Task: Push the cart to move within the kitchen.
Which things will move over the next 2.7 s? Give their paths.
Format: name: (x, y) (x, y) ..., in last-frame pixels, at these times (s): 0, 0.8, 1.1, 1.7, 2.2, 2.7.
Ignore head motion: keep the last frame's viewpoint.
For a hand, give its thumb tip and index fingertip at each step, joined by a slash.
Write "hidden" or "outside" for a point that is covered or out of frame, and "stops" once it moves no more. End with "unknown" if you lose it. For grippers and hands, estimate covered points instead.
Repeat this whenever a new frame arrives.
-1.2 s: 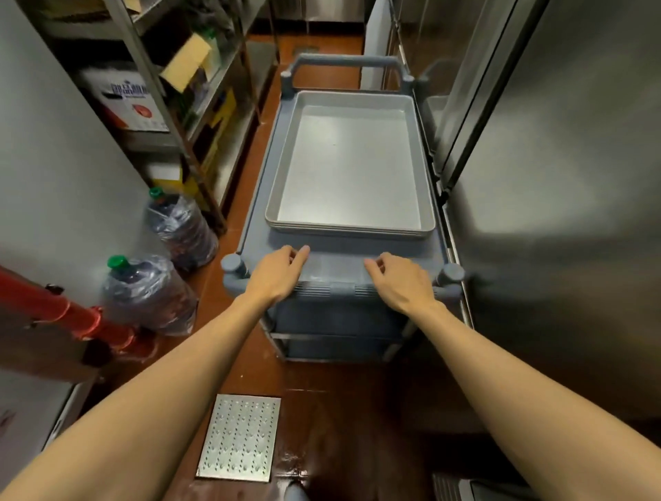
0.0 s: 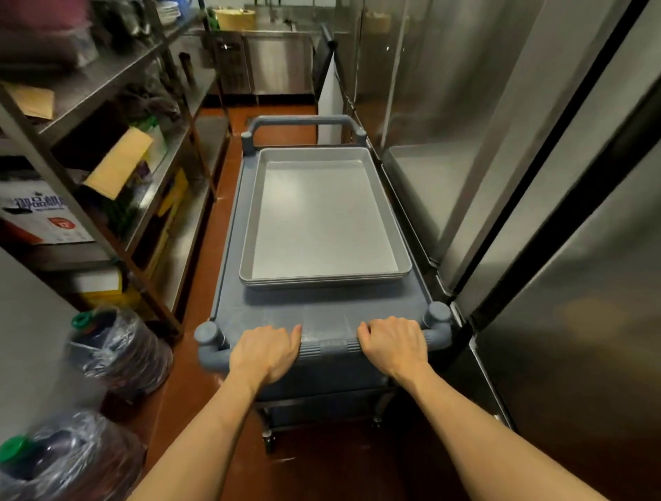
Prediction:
gray utility cart with stacked metal trays: (315, 238) (302, 144) (303, 125) (306, 107) (306, 104) (308, 86)
left hand: (295, 331)/(286, 330) (282, 205)/(283, 207) (287, 178)/(287, 182) (293, 156)/(289, 162) (296, 147)/(289, 155) (293, 109)/(291, 127)
right hand: (364, 324)/(380, 345) (331, 192)/(341, 208) (328, 169)/(340, 183) (328, 143)/(338, 157) (328, 142)/(338, 155) (326, 118)/(329, 130)

